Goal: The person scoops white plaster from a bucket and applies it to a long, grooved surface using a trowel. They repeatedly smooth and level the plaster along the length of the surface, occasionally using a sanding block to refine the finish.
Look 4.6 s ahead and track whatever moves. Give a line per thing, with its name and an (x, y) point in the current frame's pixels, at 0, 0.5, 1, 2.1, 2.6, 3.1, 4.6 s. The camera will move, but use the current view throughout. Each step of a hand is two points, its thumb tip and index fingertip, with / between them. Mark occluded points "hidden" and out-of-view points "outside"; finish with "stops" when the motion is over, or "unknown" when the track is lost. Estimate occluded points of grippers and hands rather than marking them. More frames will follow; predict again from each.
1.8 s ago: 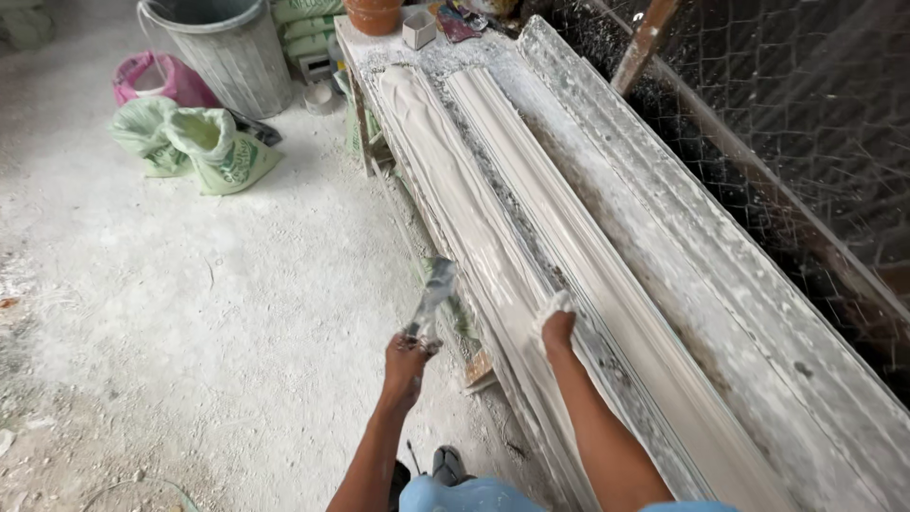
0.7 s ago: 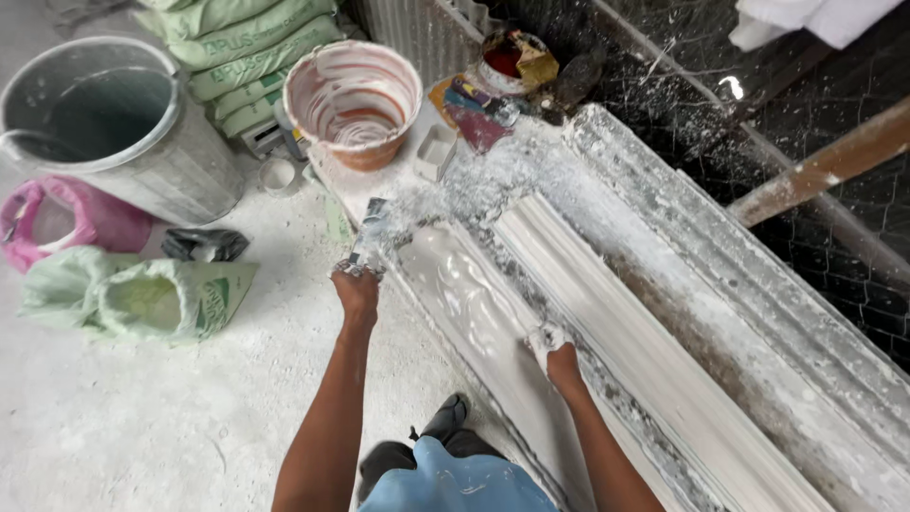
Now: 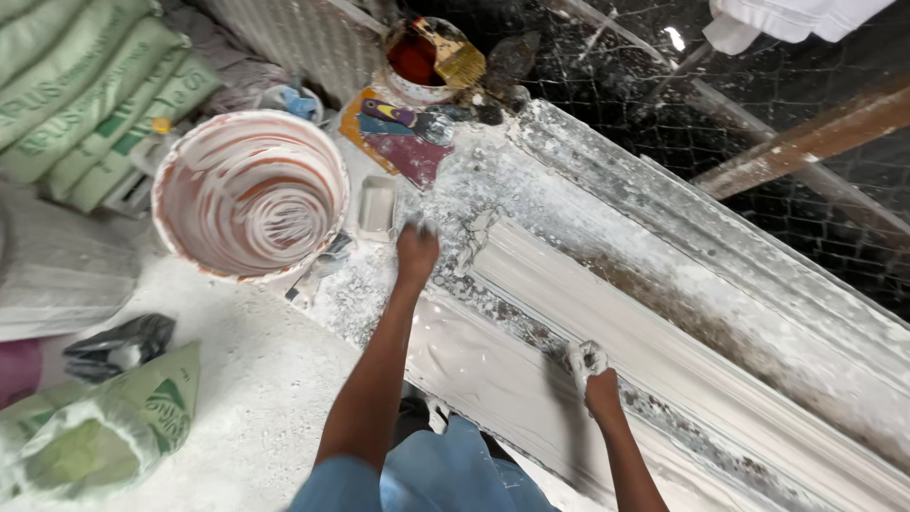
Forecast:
maroon plastic profile scraper: (409, 156) (413, 146) (490, 208) (345, 361) (280, 384) (299, 346) (400, 294)
left hand: (431, 223)/(428, 217) (435, 171)/(443, 178) (503, 259)/(503, 265) (350, 390)/(346, 375) (290, 406)/(279, 386) (307, 372)/(298, 354) (427, 316)/(420, 287)
right hand: (573, 346)/(575, 359) (585, 356)/(586, 369) (566, 316)/(555, 325) (464, 354)/(464, 319) (422, 322)/(431, 303) (428, 310)/(439, 288) (439, 343)/(438, 324)

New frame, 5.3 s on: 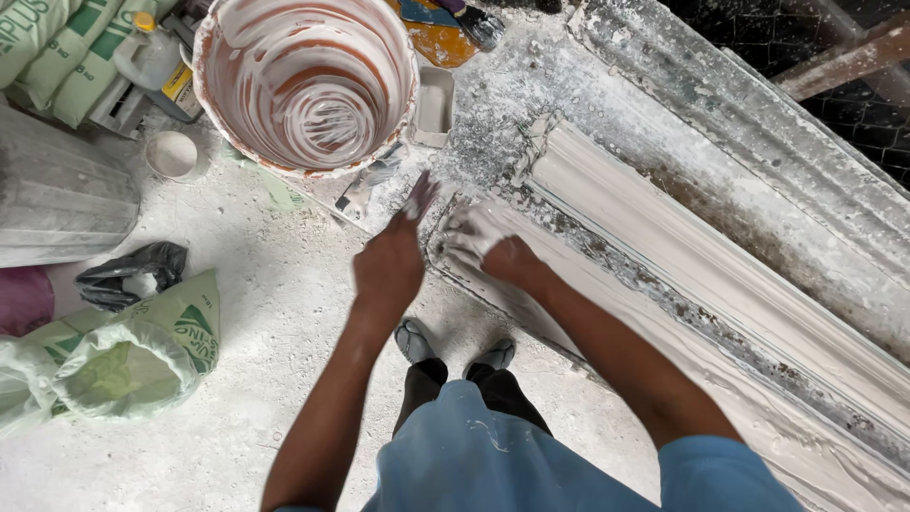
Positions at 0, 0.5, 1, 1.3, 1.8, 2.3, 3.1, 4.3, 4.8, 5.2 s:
maroon plastic profile scraper: (418, 203) (454, 281) (484, 234) (488, 229) (531, 261) (611, 290) (838, 457) outside outside outside
left hand: (409, 241)/(410, 229) (440, 320)/(438, 305) (514, 260)/(491, 238) (516, 255)/(485, 244) (547, 289)/(527, 280) (615, 314)/(603, 313) (841, 480)/(817, 475) outside outside outside
right hand: (460, 246)/(452, 233) (434, 213)/(430, 204) (490, 282)/(491, 267) (483, 282)/(482, 265) (512, 314)/(522, 300) (568, 341)/(579, 331) (780, 463)/(781, 436) outside outside outside

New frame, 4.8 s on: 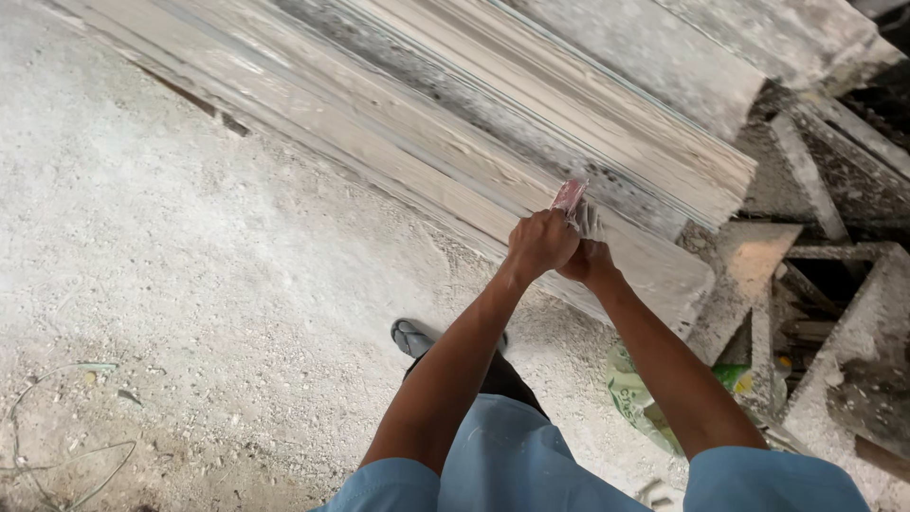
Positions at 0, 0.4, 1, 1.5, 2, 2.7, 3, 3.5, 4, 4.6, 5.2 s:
maroon plastic profile scraper: (566, 203) (623, 216) (640, 223) (664, 235) (742, 276) (723, 263) (494, 199) (406, 201) (423, 194) (323, 183) (124, 114)
left hand: (564, 225)/(559, 226) (617, 238)/(610, 240) (634, 245)/(623, 249) (658, 264)/(652, 269) (729, 302)/(718, 303) (692, 289)/(714, 259) (511, 220)/(516, 215) (410, 216)/(419, 213) (423, 205)/(434, 208) (326, 196)/(338, 194) (128, 120)/(141, 114)
right hand: (546, 246)/(560, 202) (598, 260)/(612, 217) (640, 243)/(672, 219) (657, 246)/(683, 232) (696, 272)/(713, 256) (741, 215)/(749, 195) (589, 178)/(586, 158) (571, 135)/(554, 130) (541, 231)/(547, 178) (407, 161)/(407, 132) (294, 90)/(307, 94)

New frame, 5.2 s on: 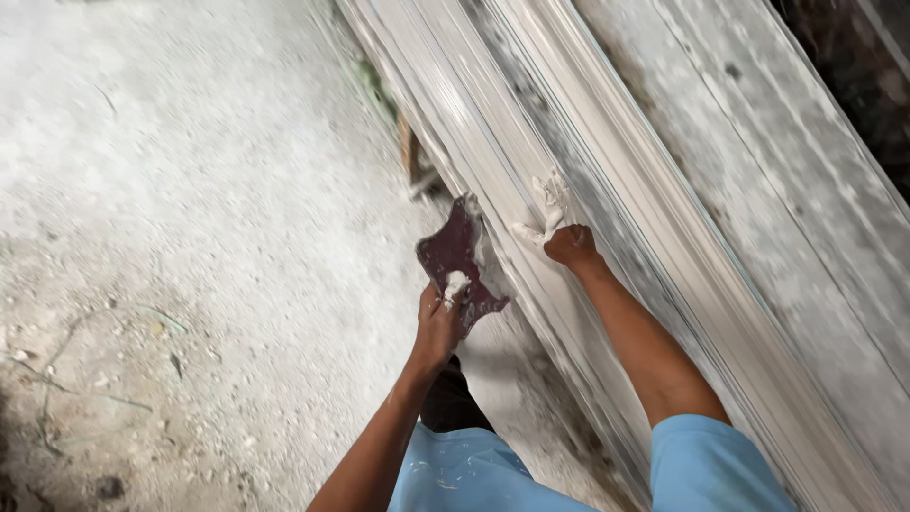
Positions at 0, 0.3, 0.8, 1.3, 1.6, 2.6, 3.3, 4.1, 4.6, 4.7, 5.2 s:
maroon plastic profile scraper: (459, 267) (399, 142) outside outside outside outside outside outside outside outside outside
left hand: (462, 280)/(474, 275) (397, 157)/(410, 151) outside outside outside outside outside outside outside outside outside
right hand: (556, 243)/(561, 249) (502, 132)/(499, 144) outside outside outside outside outside outside outside outside outside

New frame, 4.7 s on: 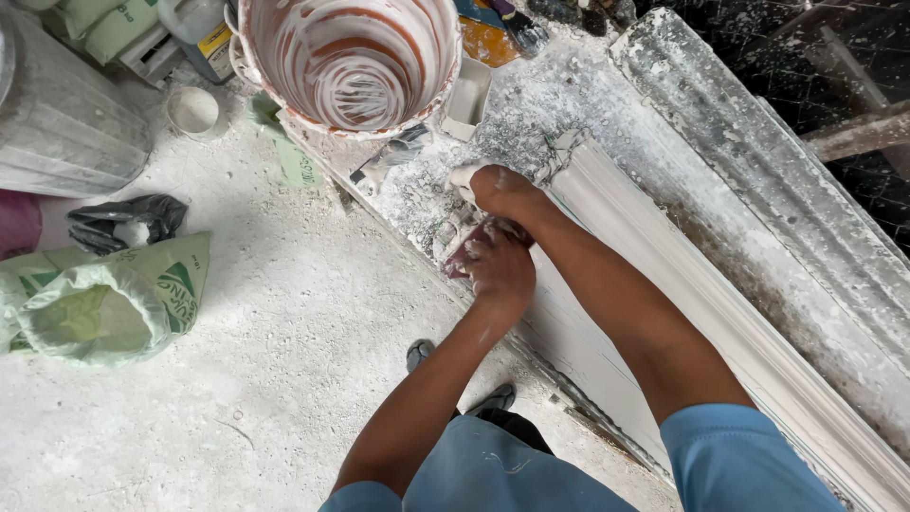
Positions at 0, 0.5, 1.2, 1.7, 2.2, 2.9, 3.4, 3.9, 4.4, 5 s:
maroon plastic profile scraper: (486, 247) (494, 234) (512, 239) (506, 221) (559, 278) (727, 418) outside outside outside outside
left hand: (520, 261)/(497, 234) (516, 263)/(496, 230) (538, 266)/(503, 244) (530, 240)/(494, 223) (583, 304)/(547, 286) (747, 446)/(708, 427) outside outside outside outside
right hand: (458, 193)/(449, 186) (577, 220)/(568, 209) (490, 285)/(493, 263) (476, 266)/(480, 243) (512, 325)/(515, 292) (644, 425)/(644, 389) outside/(768, 509) outside outside outside

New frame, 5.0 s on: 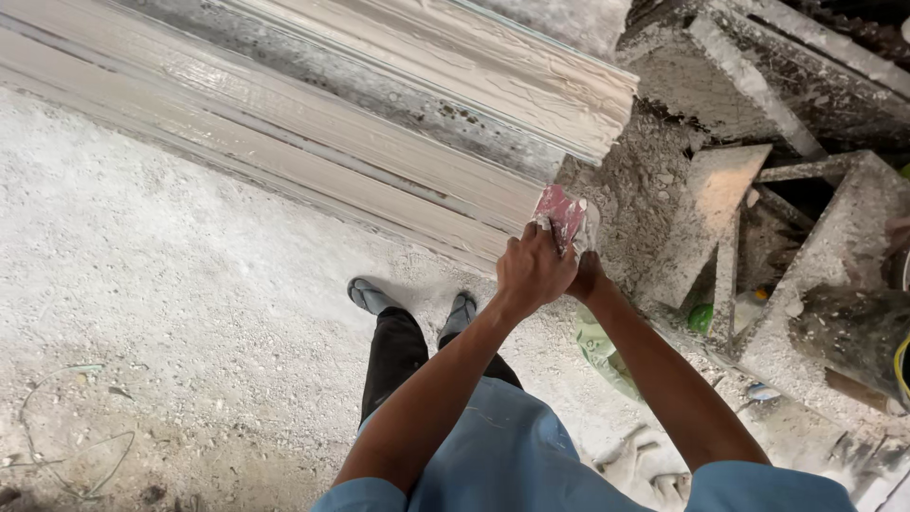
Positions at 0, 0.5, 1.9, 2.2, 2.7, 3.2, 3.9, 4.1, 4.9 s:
maroon plastic profile scraper: (557, 222) (570, 230) (460, 158) (303, 158) (201, 206) (39, 157) outside outside outside
left hand: (566, 249)/(543, 248) (580, 252)/(564, 252) (470, 193)/(484, 197) (296, 190)/(307, 189) (173, 228)/(206, 221) (7, 165)/(52, 169) outside outside outside
right hand: (545, 269)/(544, 239) (536, 261)/(545, 253) (622, 117)/(601, 92) (476, 49)/(486, 42) (485, 60)/(493, 57) (327, 21)/(336, 20) outside outside outside

